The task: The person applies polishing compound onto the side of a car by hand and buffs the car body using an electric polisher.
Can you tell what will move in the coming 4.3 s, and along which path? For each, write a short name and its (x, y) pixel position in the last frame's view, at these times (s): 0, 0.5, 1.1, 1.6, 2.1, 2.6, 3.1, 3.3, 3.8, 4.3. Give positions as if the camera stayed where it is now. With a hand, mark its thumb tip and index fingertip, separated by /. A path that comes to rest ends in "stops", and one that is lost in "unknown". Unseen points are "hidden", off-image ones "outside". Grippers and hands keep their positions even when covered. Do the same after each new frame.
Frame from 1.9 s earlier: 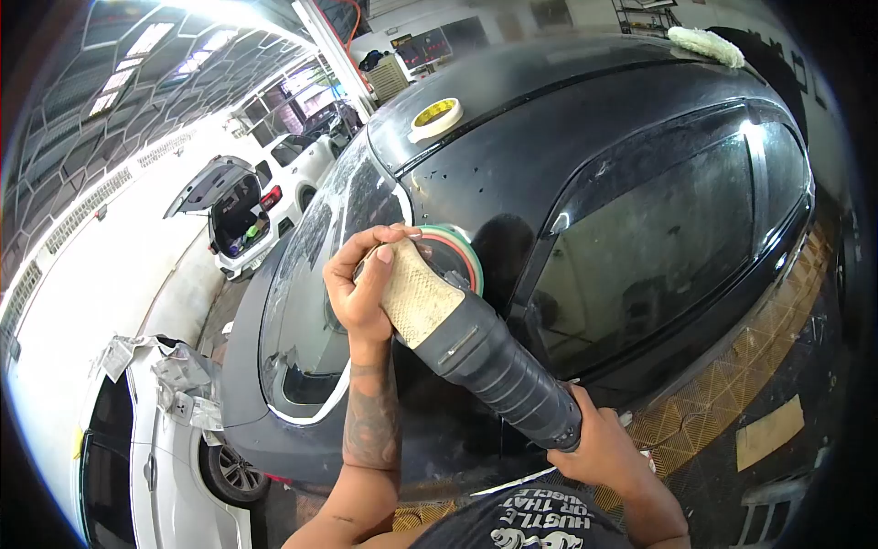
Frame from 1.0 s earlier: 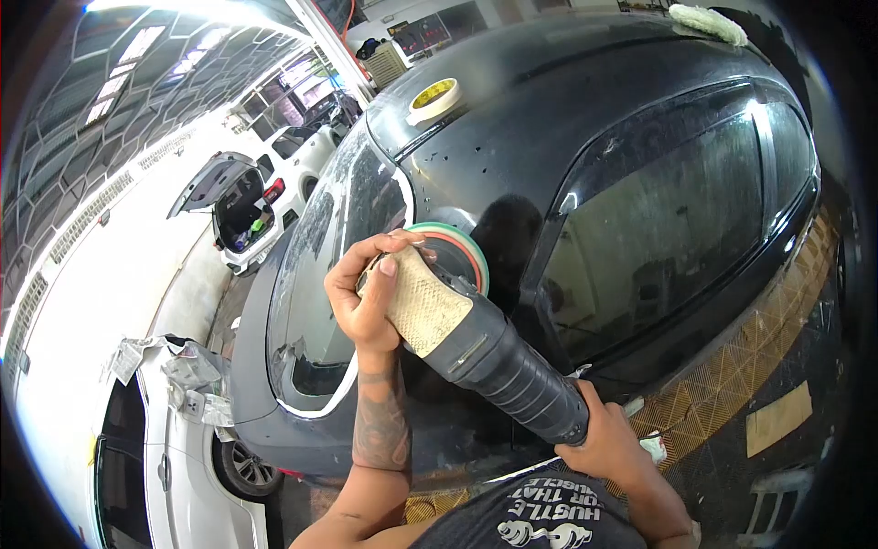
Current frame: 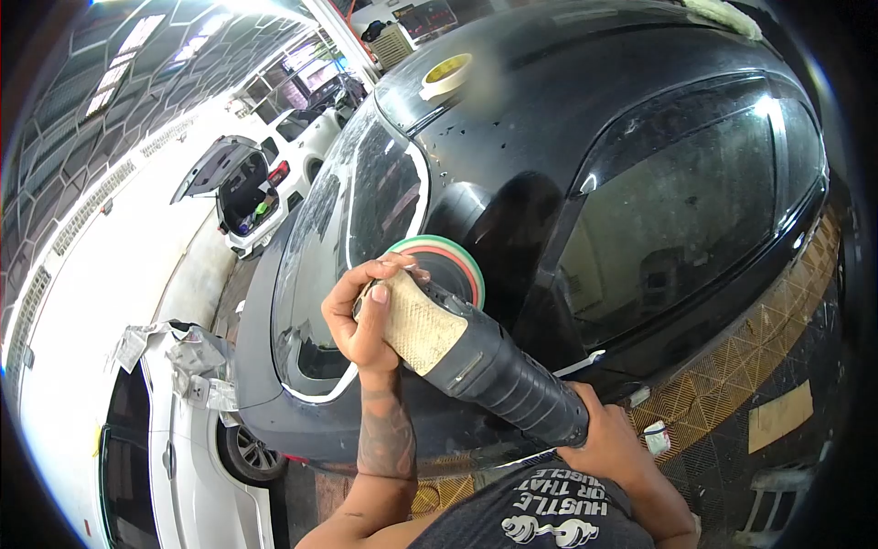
electric polisher with green pad: (475, 351) (454, 383) (496, 318) (417, 413) (460, 370) (497, 348) (428, 424) (444, 414) (486, 383) (482, 372)
left hand: (383, 291)/(393, 267) (363, 341)/(372, 319) (409, 279)/(425, 261) (350, 397)/(356, 380) (369, 343)/(375, 322) (496, 450)/(502, 396) (433, 483)/(450, 444) (437, 484)/(458, 447) (456, 473)/(491, 434) (447, 464)/(486, 428)
right hand: (560, 447)/(570, 384) (559, 462)/(559, 400) (576, 432)/(589, 386) (511, 476)/(519, 434) (508, 465)/(526, 445) (497, 464)/(518, 440) (463, 499)/(484, 480) (464, 499)/(485, 483) (504, 513)/(520, 501) (506, 509)/(525, 497)

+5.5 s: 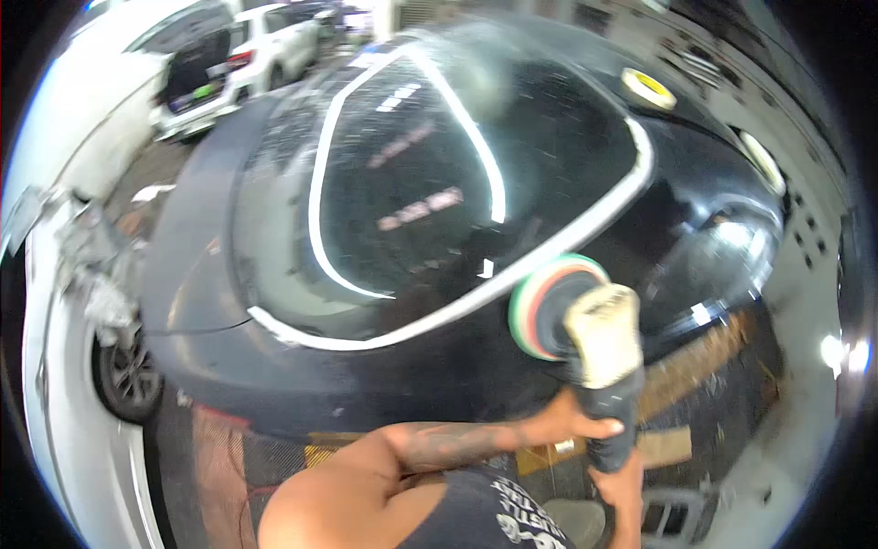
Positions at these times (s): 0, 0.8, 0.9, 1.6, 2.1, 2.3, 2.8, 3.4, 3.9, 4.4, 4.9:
electric polisher with green pad: (593, 346) (536, 381) (545, 376) (523, 373) (543, 355) (521, 361) (541, 362) (474, 388) (505, 379) (532, 370) (501, 386)
left hand: (613, 429)/(622, 387) (561, 454)/(570, 409) (570, 448)/(578, 402) (553, 446)/(563, 407) (562, 433)/(572, 395) (539, 443)/(552, 401) (555, 441)/(565, 401) (515, 462)/(527, 422) (538, 457)/(555, 415) (563, 450)/(578, 409) (543, 459)/(560, 412)
right hand: (587, 467)/(604, 449) (542, 477)/(554, 467) (546, 475)/(558, 466) (535, 471)/(548, 457) (514, 460)/(530, 446) (504, 463)/(520, 450) (503, 467)/(518, 455) (490, 476)/(506, 463) (518, 479)/(531, 469) (549, 475)/(560, 463) (535, 479)/(547, 466)

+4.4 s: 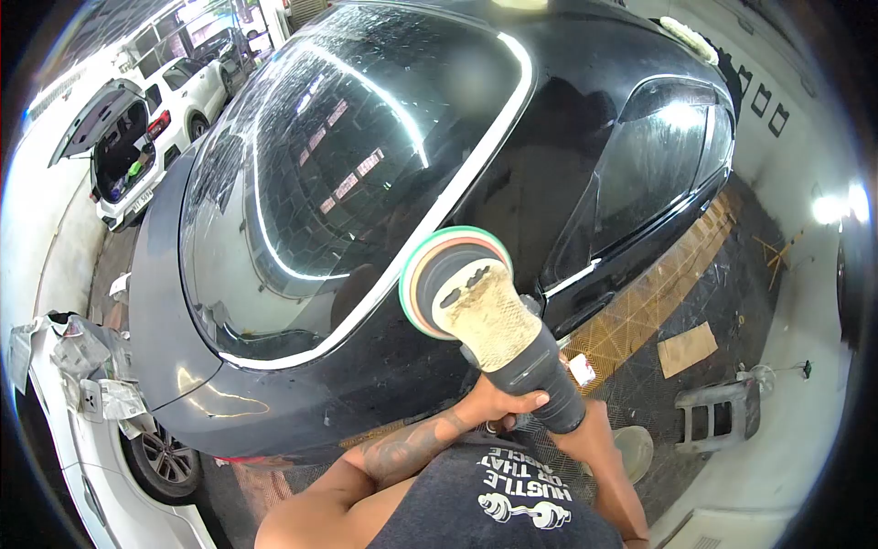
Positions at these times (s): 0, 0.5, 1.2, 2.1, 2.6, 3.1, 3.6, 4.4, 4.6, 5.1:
electric polisher with green pad: (488, 324) (461, 350) (470, 344) (459, 349) (479, 319) (451, 353) (490, 293) (456, 338) (443, 357) (454, 331)
left hand: (543, 401)/(550, 350) (523, 416)/(530, 360) (528, 413)/(534, 358) (524, 412)/(528, 356) (530, 395)/(535, 343) (511, 417)/(516, 363) (536, 380)/(540, 331) (512, 410)/(518, 357) (503, 423)/(507, 368) (522, 398)/(527, 342)
right hand: (547, 427)/(557, 410) (535, 434)/(544, 417) (540, 430)/(548, 412) (534, 426)/(543, 413) (525, 418)/(536, 400) (515, 435)/(526, 418) (524, 410)/(535, 393) (505, 425)/(516, 410) (504, 435)/(514, 419) (516, 422)/(526, 406)

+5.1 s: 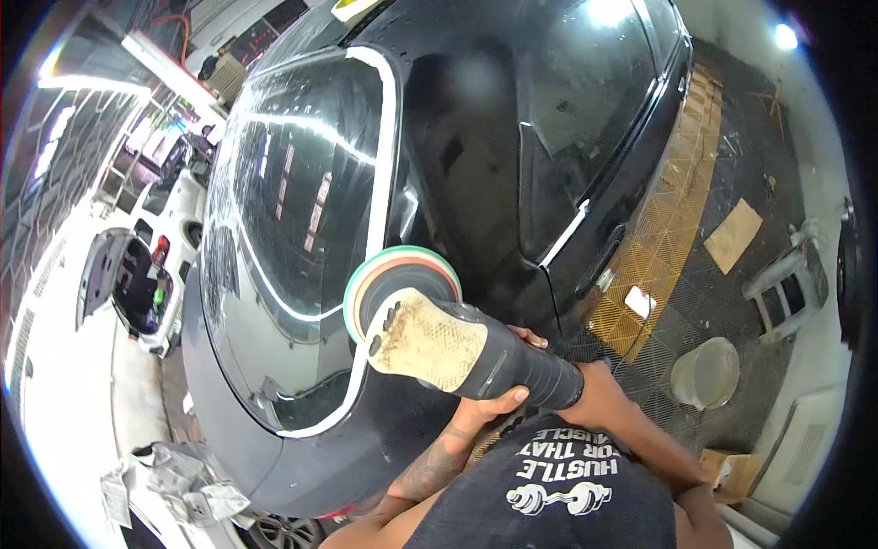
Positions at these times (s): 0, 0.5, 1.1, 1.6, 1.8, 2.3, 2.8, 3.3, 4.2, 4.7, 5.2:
electric polisher with green pad: (450, 343) (486, 225) (464, 381) (509, 338) (511, 341) (514, 348) (535, 314) (521, 277) (476, 317) (529, 134) (505, 234)
left hand: (528, 393)/(522, 330) (565, 294)/(558, 244) (536, 414)/(527, 362) (567, 383)/(548, 346) (572, 386)/(546, 342) (588, 377)/(571, 343) (603, 347)/(585, 316) (608, 316)/(584, 276) (560, 348)/(542, 286) (621, 169)/(603, 134) (606, 252)/(581, 193)
right hand: (555, 405)/(563, 385) (577, 352)/(589, 329) (554, 421)/(558, 402) (574, 408)/(582, 374) (579, 411)/(584, 378) (599, 408)/(604, 375) (601, 388)/(608, 355) (598, 360)/(603, 336) (608, 367)/(583, 302) (665, 261)/(654, 220) (676, 285)/(646, 229)

